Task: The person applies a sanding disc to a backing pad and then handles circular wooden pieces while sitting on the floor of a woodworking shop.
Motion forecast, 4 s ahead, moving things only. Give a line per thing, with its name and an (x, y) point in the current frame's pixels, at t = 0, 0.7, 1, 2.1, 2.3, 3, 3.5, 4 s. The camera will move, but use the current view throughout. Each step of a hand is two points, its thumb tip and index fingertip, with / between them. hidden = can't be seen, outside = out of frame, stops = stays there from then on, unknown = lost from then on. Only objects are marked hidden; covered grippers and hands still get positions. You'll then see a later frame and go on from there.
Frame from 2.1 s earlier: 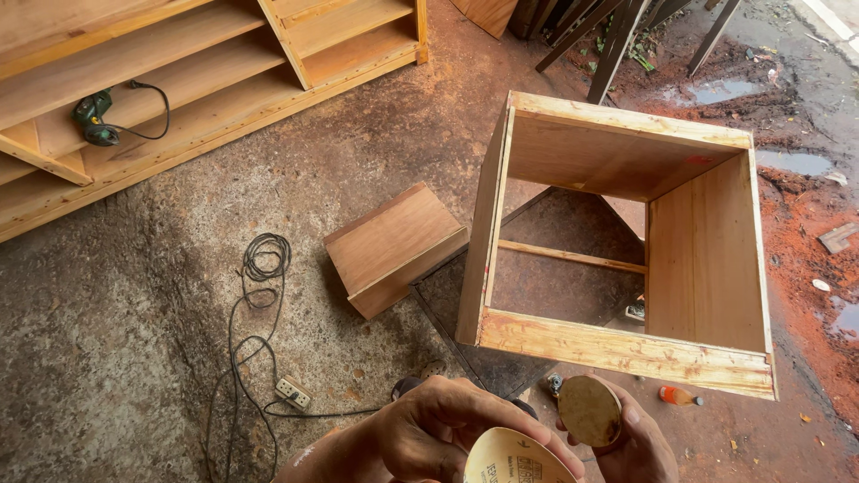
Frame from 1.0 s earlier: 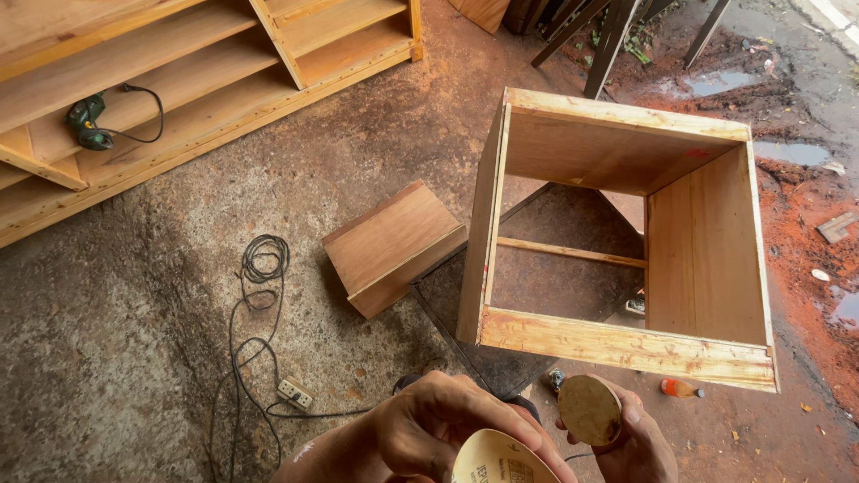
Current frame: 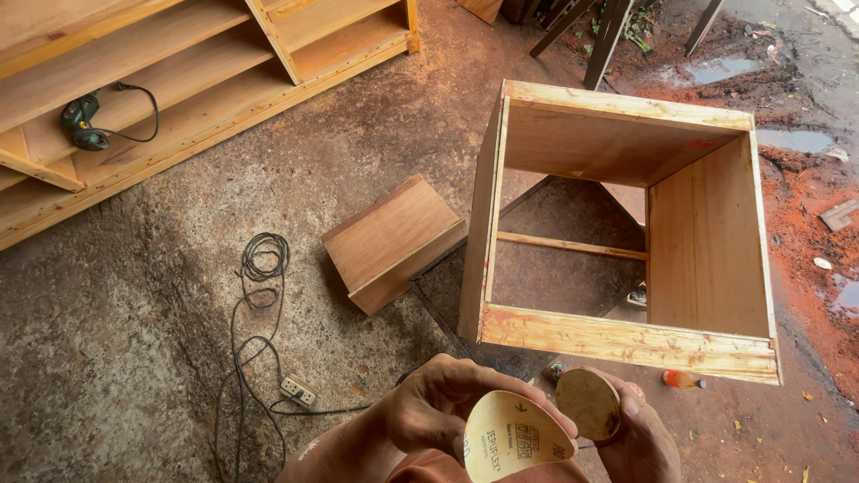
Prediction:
round sandpaper disc: (515, 437) (515, 442) (515, 443) (518, 450) (518, 449) (518, 448) (508, 326) (504, 310)
round wooden backing pad: (588, 404) (588, 408) (587, 408) (586, 410) (587, 410) (586, 411) (595, 404) (614, 375)
left hand: (471, 443)/(528, 397) (469, 449)/(533, 404) (470, 448)/(537, 405) (469, 457)/(539, 412) (471, 456)/(538, 412) (465, 455)/(538, 411) (476, 322)/(518, 296) (473, 303)/(515, 293)
right hand: (632, 398)/(588, 373) (631, 401)/(589, 378) (631, 402)/(589, 378) (630, 405)/(588, 381) (630, 405)/(589, 380) (631, 405)/(588, 380) (644, 409)/(595, 371) (653, 393)/(626, 339)

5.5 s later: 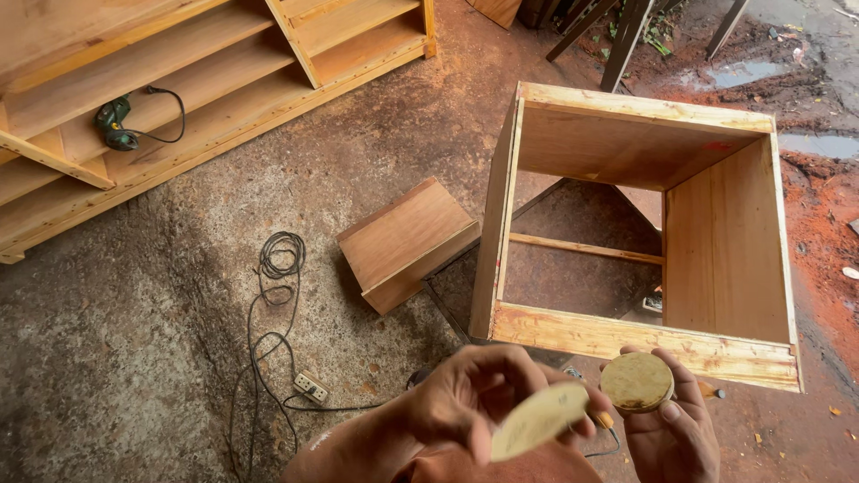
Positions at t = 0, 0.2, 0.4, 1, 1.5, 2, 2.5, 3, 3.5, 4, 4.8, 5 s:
round sandpaper disc: (540, 421) (550, 434) (557, 444) (584, 480) outside (562, 389) (539, 332) (582, 362) (560, 349) (564, 361) (537, 352) (531, 354)
round wooden backing pad: (636, 382) (641, 388) (640, 392) (628, 394) (623, 394) (626, 392) (642, 393) (609, 382) (601, 386) (611, 382) outside outside
left hand: (478, 434)/(542, 404) outside outside outside/(540, 477) outside/(536, 482) outside (493, 310)/(562, 310) (577, 402)/(593, 357) (554, 383)/(580, 349) (558, 399)/(582, 356) (517, 344)/(539, 337) (506, 333)/(536, 337)
right hand: (666, 402)/(658, 350) (674, 411)/(663, 356) (669, 412)/(660, 361) (658, 416)/(647, 363) (659, 413)/(643, 361) (659, 412)/(644, 360) (695, 413)/(648, 355) (653, 366)/(605, 345) (640, 372)/(591, 356) (630, 421)/(620, 349) outside/(640, 413) outside/(632, 455)

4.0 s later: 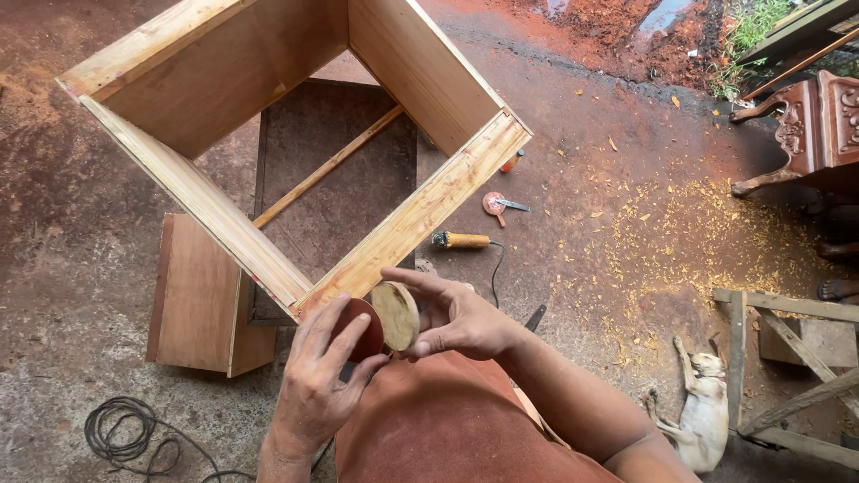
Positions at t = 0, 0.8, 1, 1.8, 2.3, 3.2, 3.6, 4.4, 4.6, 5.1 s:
round sandpaper disc: (357, 330) (332, 347) (326, 357) (313, 375) (308, 385) (366, 327) (325, 339) (288, 341) (288, 339) (329, 289)
round wooden backing pad: (395, 317) (471, 383) (483, 432) (462, 458) (462, 427) (410, 302) (436, 294) (388, 236) (388, 236) (395, 236)
left hand: (383, 359)/(363, 314) (302, 370)/(328, 326) (281, 375)/(322, 332) (251, 398)/(309, 344) (254, 410)/(306, 349) (393, 356)/(359, 318) (281, 362)/(331, 302) (249, 370)/(287, 319) (248, 359)/(285, 314) (298, 290)/(334, 270)
right hand: (424, 343)/(386, 273) (539, 363)/(414, 343) (561, 412)/(422, 403) (541, 428)/(403, 441) (519, 430)/(422, 371) (444, 306)/(396, 263) (474, 283)/(410, 262) (420, 200)/(426, 203) (426, 209)/(437, 178) (416, 224)/(416, 215)

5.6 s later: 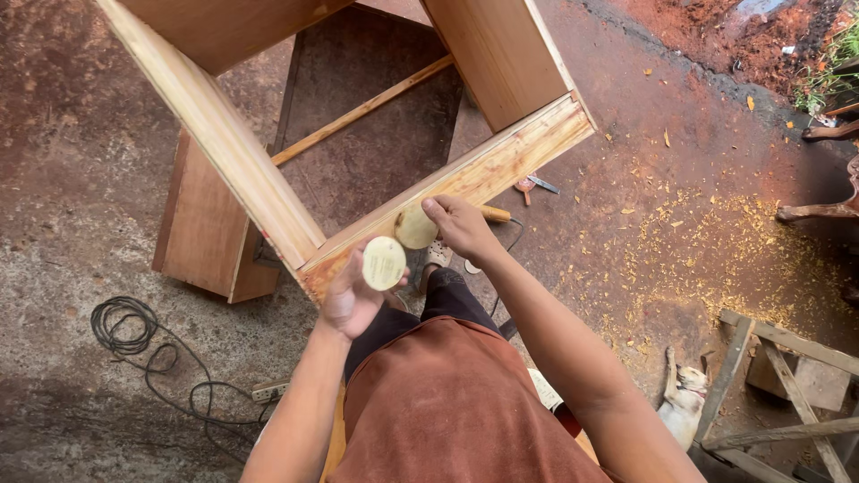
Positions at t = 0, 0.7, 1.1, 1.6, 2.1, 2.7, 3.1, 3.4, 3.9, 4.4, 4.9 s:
round sandpaper disc: (384, 263) (406, 272) (313, 284) (199, 321) (196, 341) (192, 350) (179, 349) (184, 351) outside outside outside
round wooden backing pad: (416, 225) (474, 228) (455, 282) outside (340, 473) (366, 444) (380, 429) (463, 321) (463, 317) (429, 332) outside
left hand: (354, 254)/(382, 239) (364, 276)/(396, 233) (263, 305)/(282, 247) (154, 369)/(164, 280) (136, 390)/(191, 287) (111, 395)/(200, 295) (98, 381)/(202, 297) (98, 375)/(212, 298) outside/(90, 479) outside outside
right hand: (427, 204)/(423, 211) (504, 199)/(455, 216) (495, 242)/(421, 246) (408, 468)/(270, 470) outside outside (470, 403)/(393, 364) (531, 293)/(467, 271) (542, 303)/(473, 259) (502, 309)/(432, 278) (411, 456)/(351, 412)

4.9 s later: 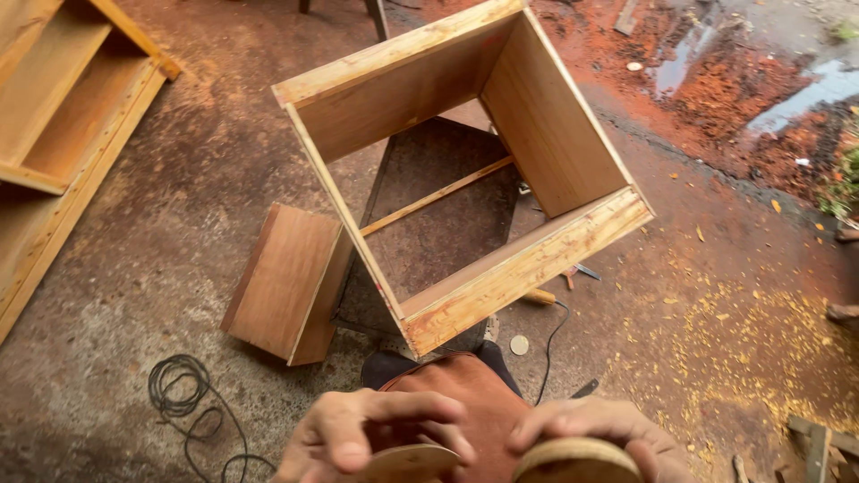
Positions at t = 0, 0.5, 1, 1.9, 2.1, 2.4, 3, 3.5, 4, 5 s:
round sandpaper disc: (403, 464) (397, 371) (412, 370) (412, 382) (410, 387) (446, 432) (481, 427) (475, 365) (485, 338) (441, 320)
round wooden backing pad: (577, 467) outside hidden hidden hidden (656, 471) (628, 389) (553, 366) (526, 349) (550, 353)
left hand: (332, 472)/(350, 461) (351, 396)/(394, 320) (369, 393)/(402, 303) (359, 403)/(390, 347) (359, 406)/(389, 351) (374, 449)/(423, 386) (407, 433)/(466, 368) (490, 430)/(486, 356) (486, 374)/(500, 336) (399, 326)/(427, 281)
right hand: (633, 448)/(559, 415) (633, 475)/(538, 465) outside outside outside (726, 460)/(649, 432) (692, 381)/(616, 343) (602, 340)/(543, 322) (563, 327)/(518, 315) (609, 356)/(544, 315)

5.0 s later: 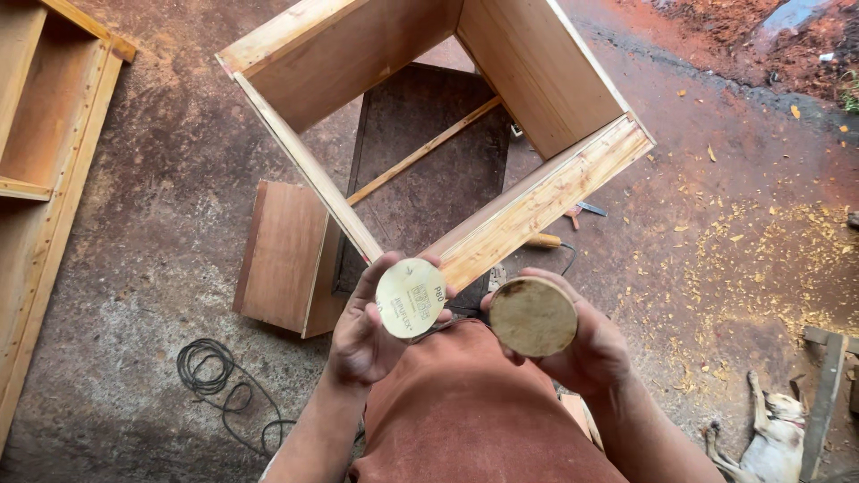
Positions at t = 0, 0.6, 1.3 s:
round sandpaper disc: (411, 298) (386, 348) (395, 364)
round wooden backing pad: (533, 317) (541, 451) (537, 458)
left hand: (365, 310)/(392, 258) (333, 364)/(374, 290) (346, 395)/(374, 314)
right hand: (592, 316)/(526, 277) (631, 430)/(502, 408) (591, 438)/(517, 415)

